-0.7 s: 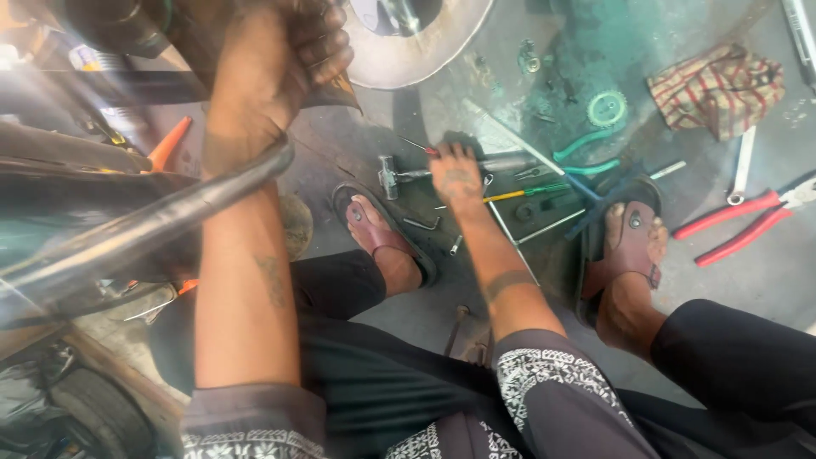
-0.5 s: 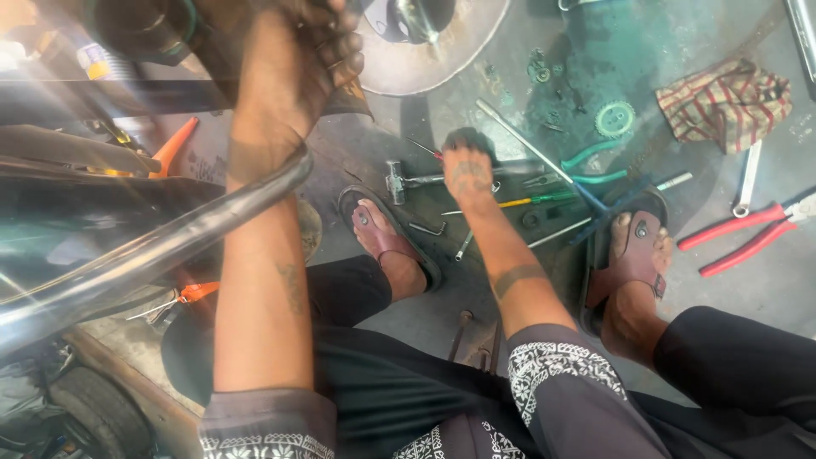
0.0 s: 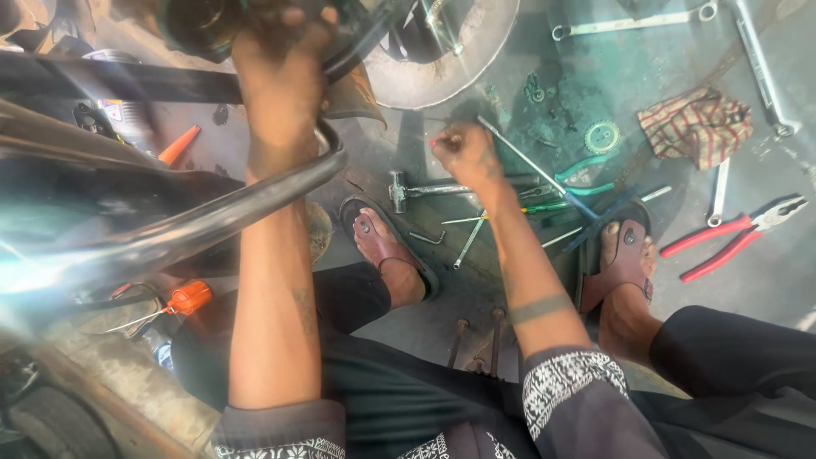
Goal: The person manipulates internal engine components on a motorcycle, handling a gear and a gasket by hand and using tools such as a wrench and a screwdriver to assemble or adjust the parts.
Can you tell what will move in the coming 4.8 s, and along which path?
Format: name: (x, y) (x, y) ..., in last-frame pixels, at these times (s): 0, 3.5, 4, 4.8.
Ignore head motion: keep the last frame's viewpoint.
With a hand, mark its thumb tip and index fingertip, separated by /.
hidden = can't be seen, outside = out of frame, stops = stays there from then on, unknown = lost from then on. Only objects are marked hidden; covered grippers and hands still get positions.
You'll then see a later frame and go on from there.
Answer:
left hand: (322, 28)/(295, 16) (298, 31)/outside (296, 34)/outside (301, 29)/outside

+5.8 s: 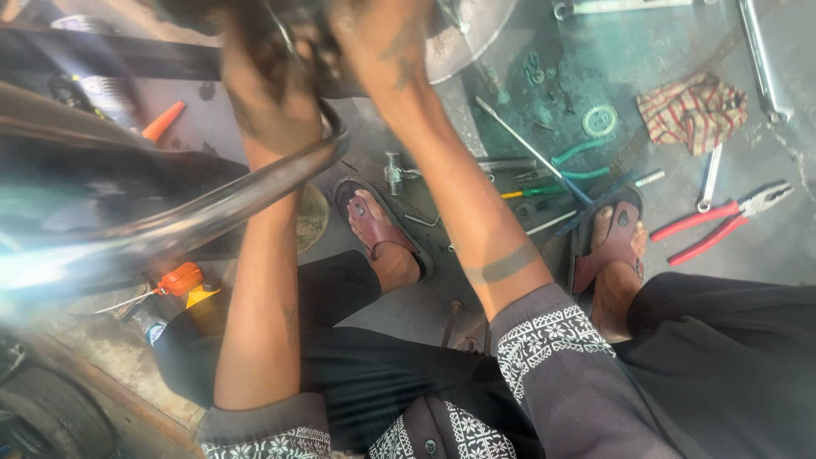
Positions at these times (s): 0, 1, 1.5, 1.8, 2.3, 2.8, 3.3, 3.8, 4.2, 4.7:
small red-handled screwdriver: hidden outside outside (346, 1) (325, 20) (315, 7) outside outside outside outside
green and yellow screwdriver: (516, 194) (516, 194) (516, 194) (483, 212) (490, 214) (374, 253) (116, 249) (128, 206) (125, 198) (144, 181)
left hand: (300, 48)/(268, 9) (308, 86)/(298, 75) (448, 197)/(452, 193) (513, 216)/(513, 212) (532, 209)/(532, 204) (398, 258)/(395, 243) (124, 245)/(69, 259) (139, 212)/(109, 220) (136, 204)/(124, 217) (146, 183)/(131, 196)

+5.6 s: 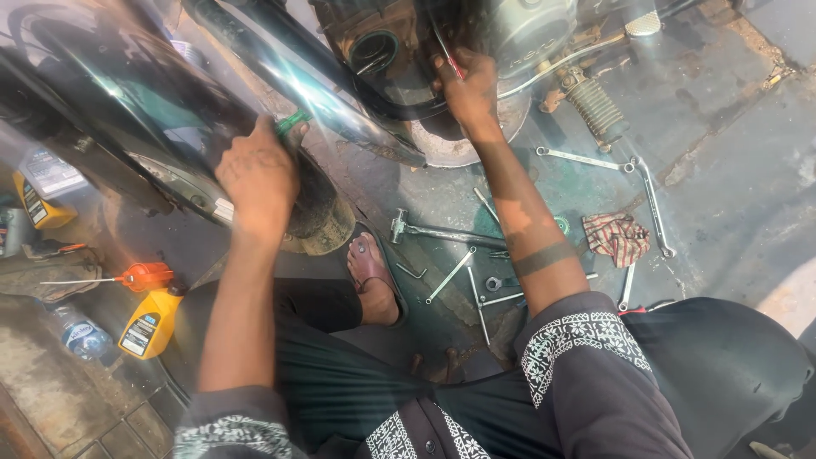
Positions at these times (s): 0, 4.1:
small red-handled screwdriver: (451, 61) (547, 201)
right hand: (438, 58)/(452, 52) (514, 214)/(519, 212)

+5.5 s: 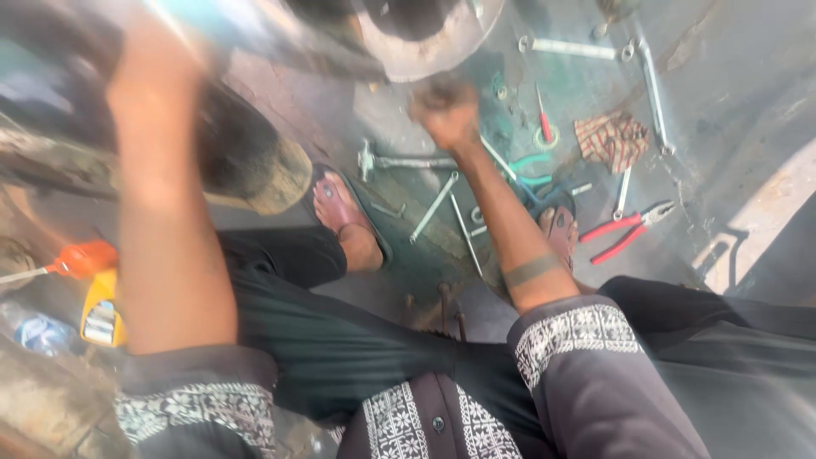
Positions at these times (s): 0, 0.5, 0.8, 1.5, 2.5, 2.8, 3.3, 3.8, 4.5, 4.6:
right hand: (413, 106)/(422, 98) outside outside outside outside outside outside outside outside outside

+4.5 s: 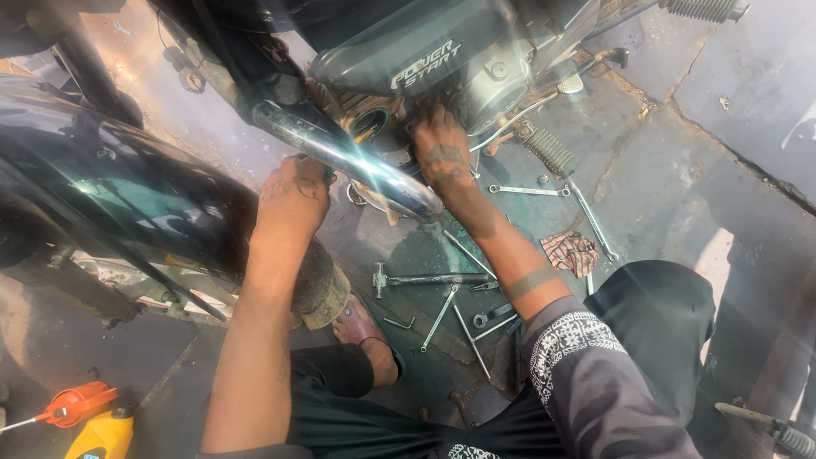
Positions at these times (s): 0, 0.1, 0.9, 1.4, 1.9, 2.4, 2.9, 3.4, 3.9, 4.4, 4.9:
green and yellow screwdriver: (361, 136) (363, 135) (322, 180) (320, 189) (340, 198) (334, 206) (332, 205) (334, 212) (393, 252) (413, 288) (445, 320)
blue T-handle socket wrench: (482, 266) (482, 266) (482, 266) (482, 266) (482, 266) (482, 266) (482, 266) (482, 266) (482, 266) (509, 276) (538, 303)
left hand: (316, 177)/(317, 169) (319, 172)/(318, 170) (309, 182)/(306, 195) (304, 213)/(304, 207) (326, 232)/(324, 230) (316, 234)/(313, 240) (312, 232)/(313, 237) (313, 239)/(312, 239) (371, 283)/(369, 274) (401, 330)/(402, 318) (483, 225)/(478, 234)
right hand: (427, 133)/(425, 112) (421, 126)/(423, 107) (434, 124)/(430, 98) (433, 122)/(432, 101) (430, 107)/(426, 108) (436, 114)/(437, 91) (428, 98)/(426, 110) (430, 106)/(426, 109) (429, 133)/(428, 139) (518, 293)/(522, 287) (539, 290)/(542, 276)

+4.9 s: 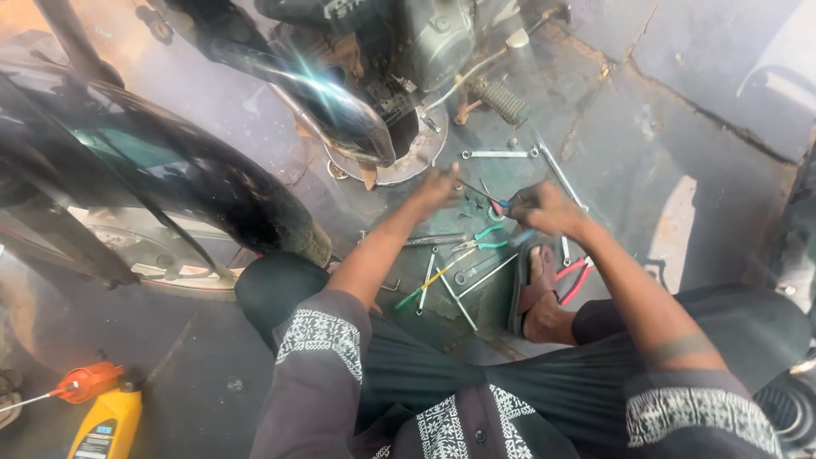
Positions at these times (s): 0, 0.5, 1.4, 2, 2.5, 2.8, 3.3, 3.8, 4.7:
blue T-handle socket wrench: (485, 195) (436, 127) (433, 112) (444, 111) (445, 121) (443, 129) (445, 119) (467, 124) (453, 119)
left hand: (456, 173)/(453, 184) (427, 112)/(415, 91) (434, 107)/(418, 87) (445, 110)/(426, 92) (443, 109)/(429, 93) (444, 109)/(424, 93) (440, 107)/(422, 90) (436, 100)/(418, 88) (426, 97)/(411, 88)
right hand: (506, 219)/(511, 210) (467, 188)/(468, 157) (498, 161)/(480, 176) (492, 183)/(501, 182) (493, 190)/(504, 184) (501, 192)/(503, 192) (497, 191)/(503, 200) (508, 186)/(506, 204) (501, 184)/(503, 198)

